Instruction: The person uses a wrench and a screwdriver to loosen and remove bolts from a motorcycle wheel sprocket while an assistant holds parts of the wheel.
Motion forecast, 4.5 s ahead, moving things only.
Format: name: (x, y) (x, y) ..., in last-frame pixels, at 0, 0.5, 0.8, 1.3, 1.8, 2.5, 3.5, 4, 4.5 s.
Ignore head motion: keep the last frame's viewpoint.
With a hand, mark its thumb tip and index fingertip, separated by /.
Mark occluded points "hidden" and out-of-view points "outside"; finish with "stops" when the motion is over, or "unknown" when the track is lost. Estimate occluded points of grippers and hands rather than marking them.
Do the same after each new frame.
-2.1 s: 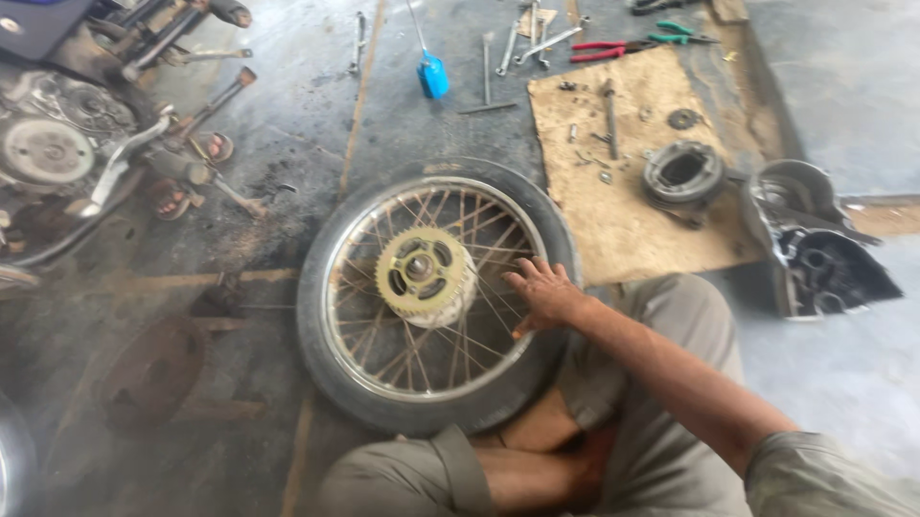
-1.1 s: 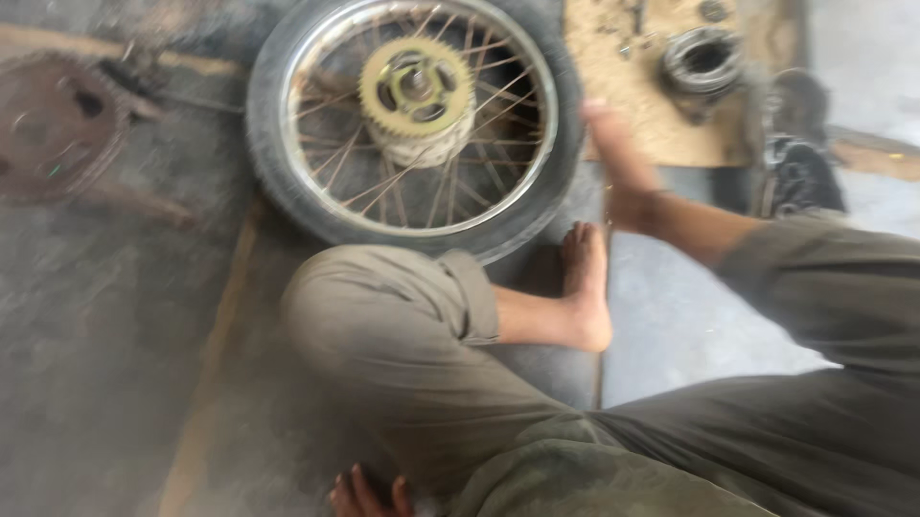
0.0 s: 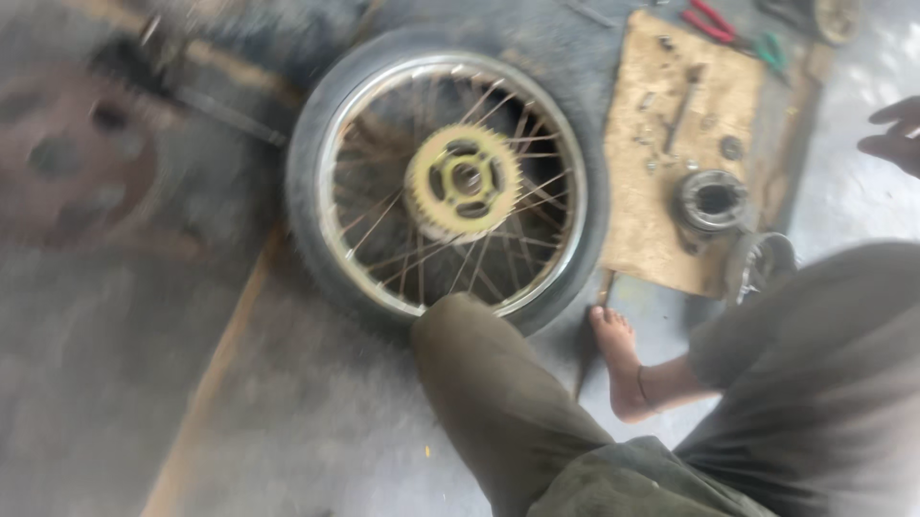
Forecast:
silver offset ring wrench: hidden hidden hidden hidden outside (666, 75) (504, 83) (506, 174) (505, 171)
left hand: (351, 471)/(315, 463) (367, 295)/(324, 291) (629, 175)/(607, 139) (627, 154)/(618, 120) (633, 158)/(627, 118) (557, 124)/(549, 117) (450, 145)/(441, 151) (452, 149)/(445, 156) (442, 129)/(426, 136)
right hand: (833, 150)/(853, 126) (761, 174)/(763, 161) (711, 49)/(718, 27) (647, 2)/(645, 1) outside (678, 142)/(656, 115) (502, 97)/(477, 89) (497, 179)/(503, 200) (492, 174)/(504, 207)

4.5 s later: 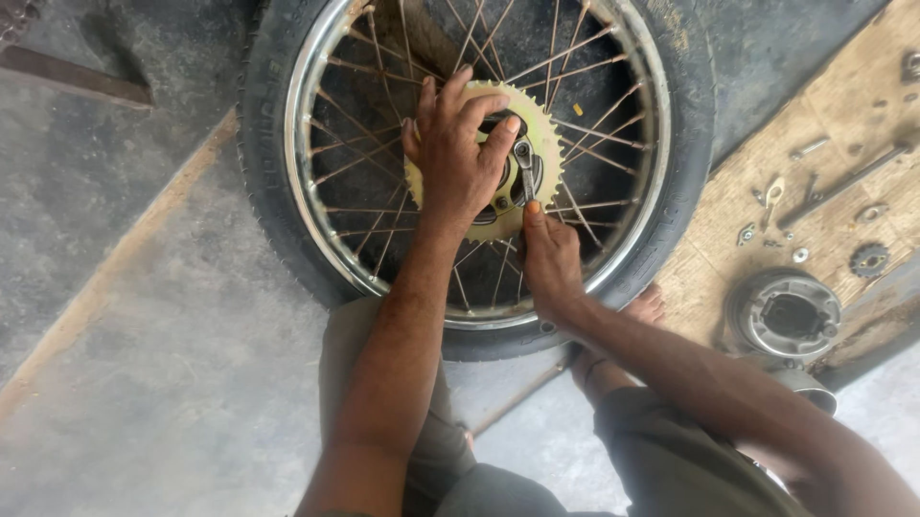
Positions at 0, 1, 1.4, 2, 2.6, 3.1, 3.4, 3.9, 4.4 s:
silver offset ring wrench: (535, 230) (640, 105) (517, 229) (661, 113) (558, 230) (661, 96) (647, 80) (563, 219) (664, 141)
left hand: (518, 120)/(503, 108) (518, 143)/(510, 92) (522, 132)/(508, 94) (532, 140)/(522, 91) (536, 120)/(524, 100) (532, 141)/(523, 94) (532, 148)/(521, 95) (515, 95)/(519, 85) (545, 140)/(527, 92)
right hand: (539, 204)/(523, 245) (568, 139)/(597, 135) (531, 181)/(506, 210) (573, 137)/(618, 149) (559, 193)/(538, 228) (575, 138)/(634, 138) (559, 138)/(614, 116) (555, 179)/(543, 222) (588, 154)/(625, 154)

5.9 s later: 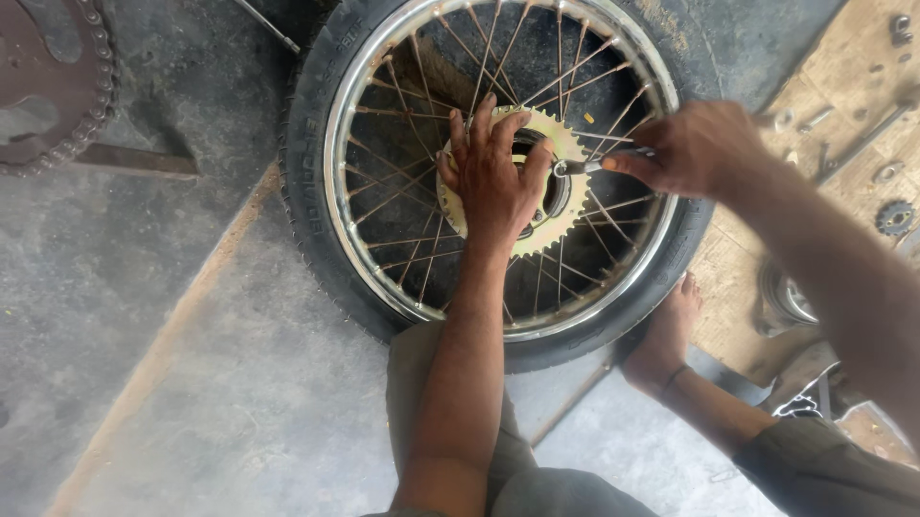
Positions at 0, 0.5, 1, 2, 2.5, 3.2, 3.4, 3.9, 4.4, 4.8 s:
silver offset ring wrench: (668, 146) (631, 97) (572, 268) (568, 267) (658, 178) (656, 88) (658, 120) (544, 257) (661, 184) (654, 158)
right hand: (610, 170)/(646, 166) (581, 148)/(622, 121) (577, 232)/(554, 269) (555, 234)/(544, 242) (612, 179)/(652, 201) (606, 138)/(642, 107) (640, 148)/(682, 127) (548, 244)/(533, 279) (638, 186)/(665, 204) (639, 161)/(674, 180)

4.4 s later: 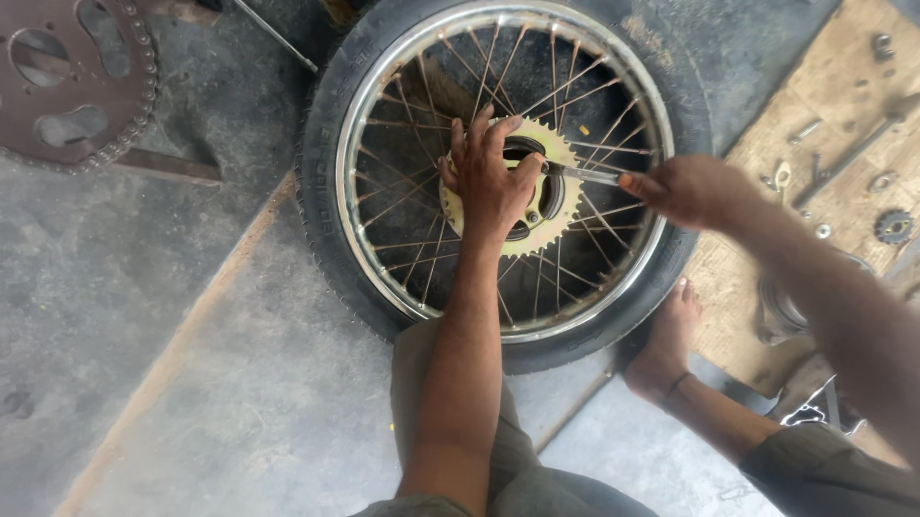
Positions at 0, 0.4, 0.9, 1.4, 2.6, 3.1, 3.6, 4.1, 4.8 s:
silver offset ring wrench: (644, 184) (638, 162) (633, 204) (537, 249) (523, 254) (625, 215) (648, 161) (635, 171) (531, 247)
left hand: (532, 159)/(517, 123) (535, 165)/(514, 116) (533, 153)/(508, 104) (548, 144)/(518, 114) (524, 158)/(512, 112) (530, 139)/(507, 112) (537, 166)/(517, 114) (533, 167)/(516, 116) (538, 146)/(522, 108)
right hand: (622, 185)/(650, 203) (624, 163)/(658, 182) (624, 201)/(630, 226) (548, 244)/(519, 262) (532, 249)/(508, 266) (625, 205)/(637, 252) (625, 159)/(688, 178) (633, 165)/(680, 179) (538, 244)/(520, 276)

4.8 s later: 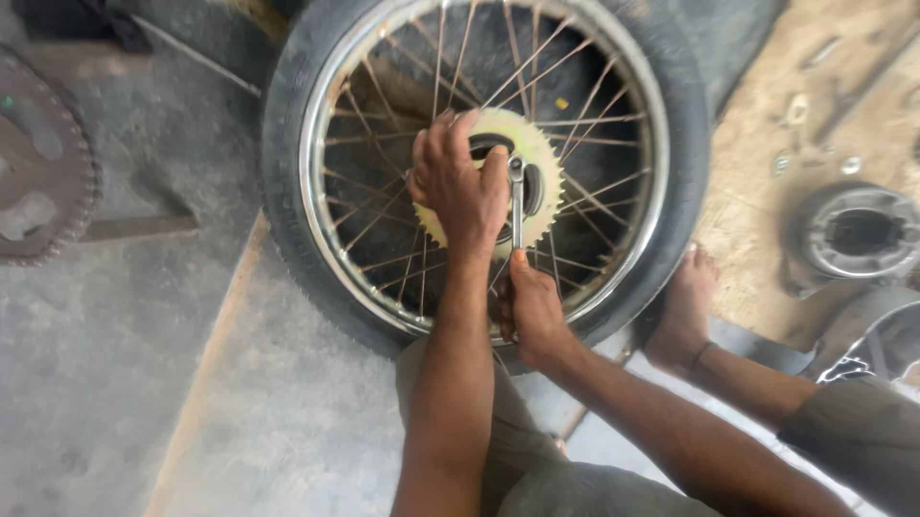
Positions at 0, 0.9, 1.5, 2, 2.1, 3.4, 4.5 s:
silver offset ring wrench: (517, 258) (633, 141) (616, 198) (563, 242) (543, 235) (618, 182) (577, 213)
left hand: (502, 153)/(476, 115) (513, 163)/(474, 112) (498, 157)/(456, 112) (497, 158)/(447, 122) (501, 153)/(454, 113) (505, 152)/(462, 100) (489, 149)/(464, 94)
right hand: (524, 254)/(511, 292) (620, 150)/(674, 169) (601, 190)/(646, 235) (567, 232)/(562, 276) (560, 235)/(547, 276) (616, 180)/(641, 215) (582, 209)/(591, 256)

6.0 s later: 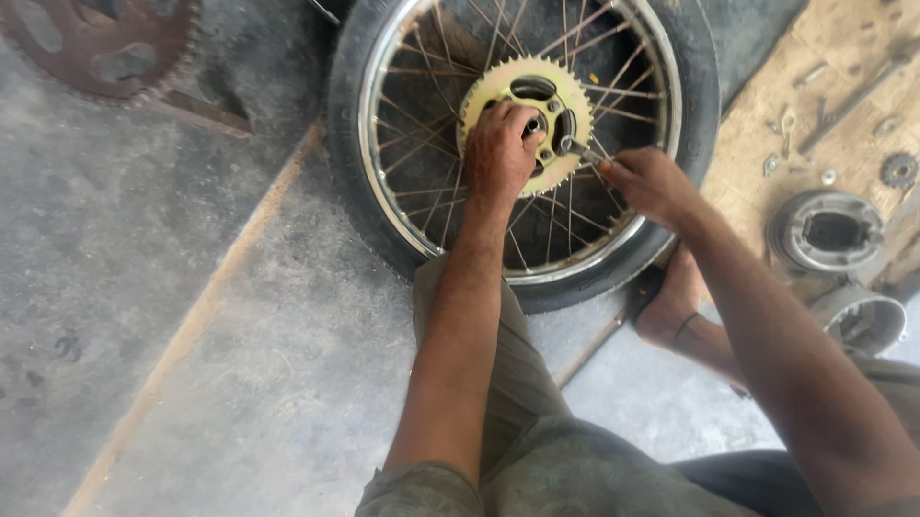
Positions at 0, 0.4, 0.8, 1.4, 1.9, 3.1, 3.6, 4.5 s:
silver offset ring wrench: (632, 184) (625, 158) (619, 163) (636, 182) (622, 181) (633, 180) (619, 210) (590, 243)
left hand: (545, 140)/(534, 116) (508, 105)/(475, 67) (486, 107)/(469, 89) (493, 104)/(469, 81) (488, 100)/(471, 81) (493, 98)/(478, 77) (482, 109)/(469, 91) (517, 90)/(493, 58)
right hand: (601, 165)/(607, 183) (587, 155)/(598, 170) (581, 169)/(588, 172) (596, 161)/(611, 189) (579, 163)/(602, 194) (581, 167)/(612, 192) (612, 203)/(649, 231) (596, 225)/(579, 262)

